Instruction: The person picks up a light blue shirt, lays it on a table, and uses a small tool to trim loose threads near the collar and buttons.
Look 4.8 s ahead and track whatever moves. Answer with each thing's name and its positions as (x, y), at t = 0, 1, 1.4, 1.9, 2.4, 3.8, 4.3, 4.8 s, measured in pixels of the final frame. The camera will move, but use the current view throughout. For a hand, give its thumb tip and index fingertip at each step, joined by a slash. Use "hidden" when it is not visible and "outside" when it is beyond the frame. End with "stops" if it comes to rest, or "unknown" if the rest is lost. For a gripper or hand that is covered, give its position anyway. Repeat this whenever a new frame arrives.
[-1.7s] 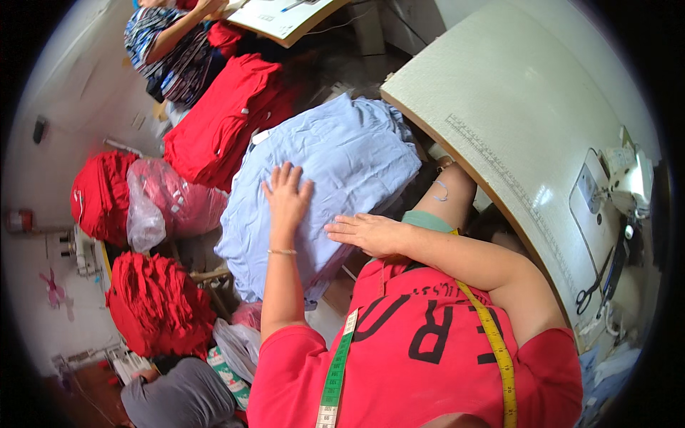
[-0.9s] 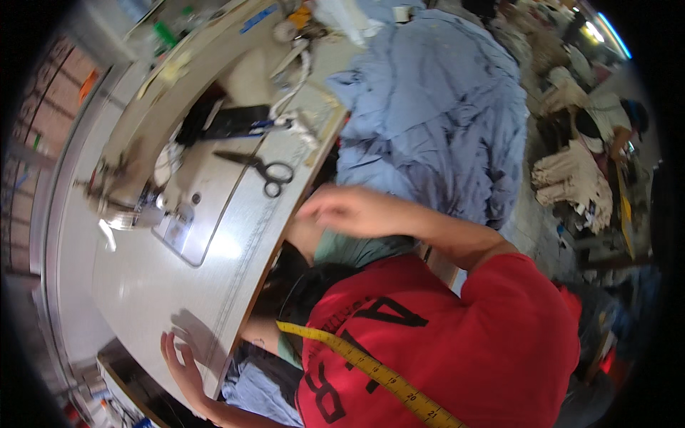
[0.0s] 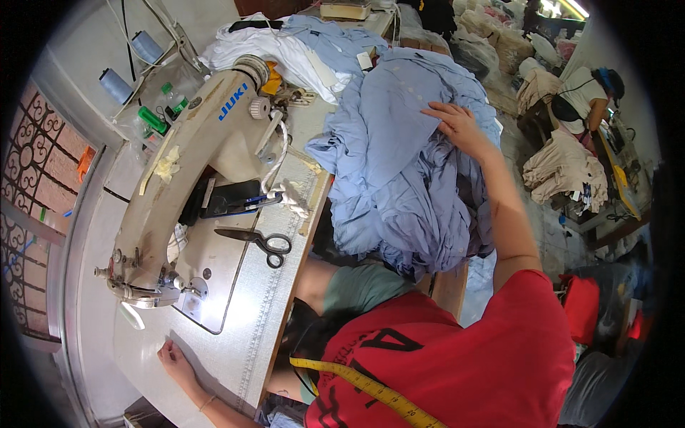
light blue buttoned shirt: (401, 118) (404, 135) (414, 150) (461, 146) (294, 225) (200, 376) stops
small pale sticker: hidden (417, 118) (410, 115) (467, 82) hidden hidden hidden (212, 348)
left hand: (173, 347)/(170, 343) (220, 342)/(221, 341) (274, 312)/(272, 306) (412, 258)/(380, 185) (162, 394)/(127, 375) (263, 395)/(235, 391) (274, 384)/(247, 378) (256, 374)/(230, 370)
right hand: (442, 126)/(425, 112) (459, 184)/(462, 182) (468, 154)/(463, 145) (550, 74)/(539, 67) unknown

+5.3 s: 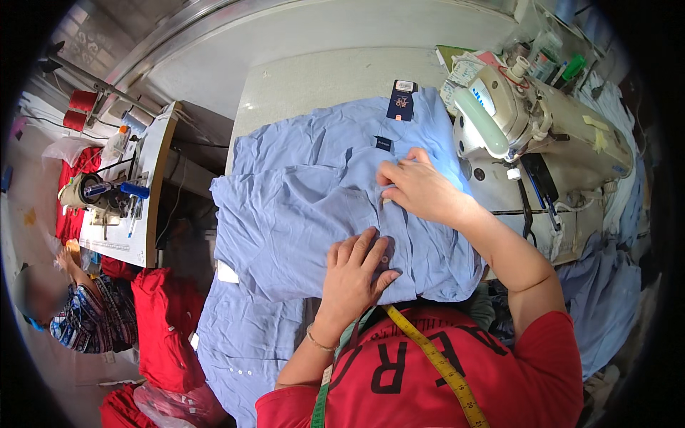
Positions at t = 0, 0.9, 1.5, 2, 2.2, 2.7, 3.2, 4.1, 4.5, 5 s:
left hand: (398, 273)/(384, 240) (351, 200)/(346, 190) (351, 198)/(345, 191) (349, 193)/(345, 188) (350, 197)/(346, 188) (355, 193)/(351, 189) (353, 187)/(350, 186) (353, 186)/(349, 184) (354, 183)/(351, 181) (384, 261)/(382, 239)
right hand: (391, 195)/(387, 186) (375, 194)/(370, 184) (376, 191)/(369, 184) (390, 277)/(384, 254) (389, 276)/(385, 255) (389, 273)/(380, 246) (386, 277)/(380, 251) (384, 271)/(379, 250) (383, 270)/(380, 248) (383, 203)/(376, 189)

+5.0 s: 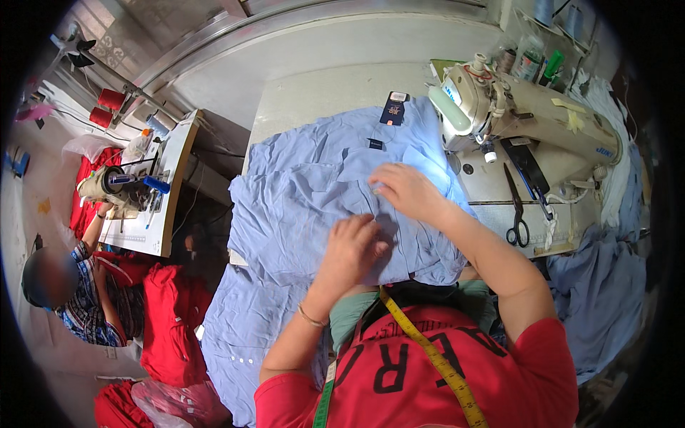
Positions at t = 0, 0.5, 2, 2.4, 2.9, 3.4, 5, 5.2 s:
light blue buttoned shirt: (348, 195) (342, 198) (345, 201) (356, 205) (354, 202) (356, 206) (347, 224) (346, 223)
small pale sticker: (376, 191) (376, 191) (376, 191) (390, 194) (392, 196) (399, 206) (353, 194) (353, 194)
left hand: (380, 246)/(378, 226) (387, 262)/(382, 236) (289, 252)/(273, 235) (277, 246)/(269, 229) (278, 199)/(270, 180) (279, 186)/(272, 167) (331, 274)/(320, 248) (320, 248)/(315, 231)
right hand: (379, 195)/(373, 183) (367, 184)/(367, 177) (452, 251)/(440, 220) (527, 223)/(511, 194) (479, 211)/(484, 181) (499, 231)/(507, 222) (441, 249)/(432, 233) (415, 204)/(411, 189)

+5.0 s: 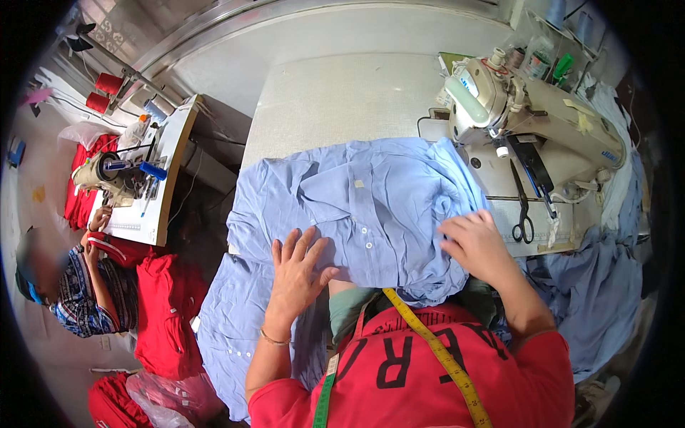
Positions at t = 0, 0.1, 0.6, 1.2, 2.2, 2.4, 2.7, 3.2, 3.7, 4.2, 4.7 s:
left hand: (335, 266)/(323, 238) (324, 238)/(319, 220) (299, 165)/(297, 163) (290, 136)/(287, 130) (340, 177)/(335, 164) (340, 177)/(334, 168) (340, 178)/(334, 172) (344, 178)/(337, 172) (343, 173)/(341, 171) stops
right hand: (449, 242)/(439, 226) (424, 196)/(420, 180) (403, 162)/(408, 152) (418, 135)/(409, 129) (375, 208)/(366, 180) (376, 209)/(368, 183) (377, 210)/(370, 183) (374, 234)/(360, 219) (372, 232)/(361, 220) (359, 219)/(352, 195) (362, 226)/(351, 213)

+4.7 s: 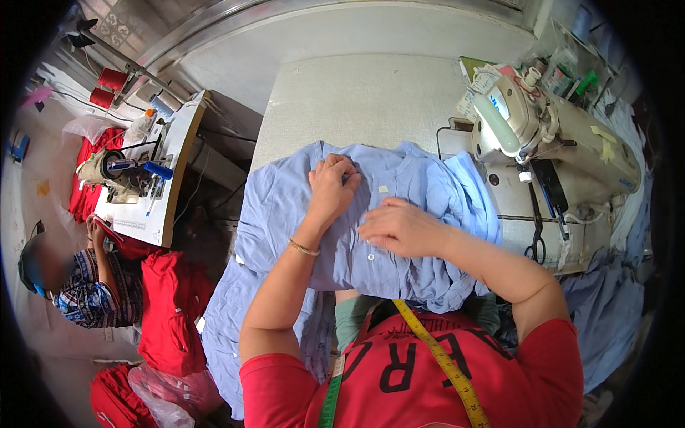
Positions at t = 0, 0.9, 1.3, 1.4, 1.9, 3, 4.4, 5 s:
small pale sticker: (383, 189) (383, 189) (383, 189) (383, 189) (383, 189) hidden (382, 203) (383, 201)
left hand: (356, 180)/(352, 175) (356, 178)/(353, 173) (355, 233)/(356, 215) (372, 256)/(371, 234) (383, 268)/(376, 243) (389, 216)/(387, 211) (378, 207)/(380, 212) (376, 206)/(381, 212)
right hand: (373, 240)/(363, 226) (380, 240)/(369, 226) (407, 212)/(395, 204) (409, 203)/(397, 197) (394, 187)/(387, 185) (387, 188)/(381, 178) (389, 204)/(376, 190) (389, 194)/(376, 180)

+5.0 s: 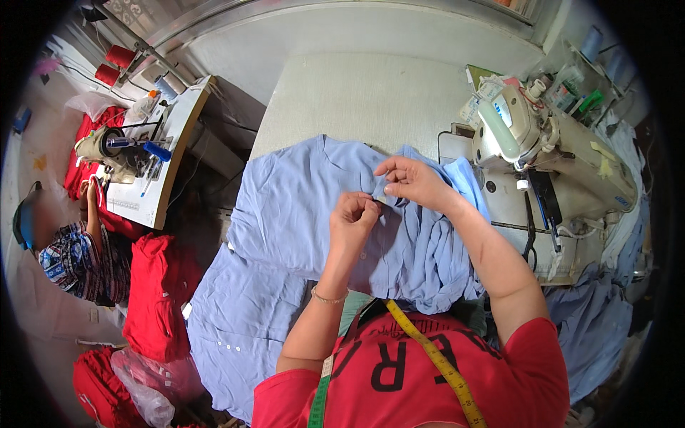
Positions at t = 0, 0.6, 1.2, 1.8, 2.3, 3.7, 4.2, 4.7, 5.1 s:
small pale sticker: (380, 198) (377, 199) (224, 187) hidden hidden hidden hidden hidden hidden
left hand: (373, 202)/(377, 208) (372, 203)/(374, 210) (221, 193)/(221, 191) (250, 149)/(251, 146) (263, 159)/(257, 152) (384, 262)/(384, 245) (384, 262)/(376, 233) stops
right hand: (386, 192)/(374, 177) (383, 193)/(372, 177) (386, 187)/(377, 176) (386, 186)/(378, 179) (382, 179)/(374, 172) (359, 178)/(364, 172) (364, 179)/(362, 172) (364, 171)/(360, 174) (364, 171)/(362, 174)

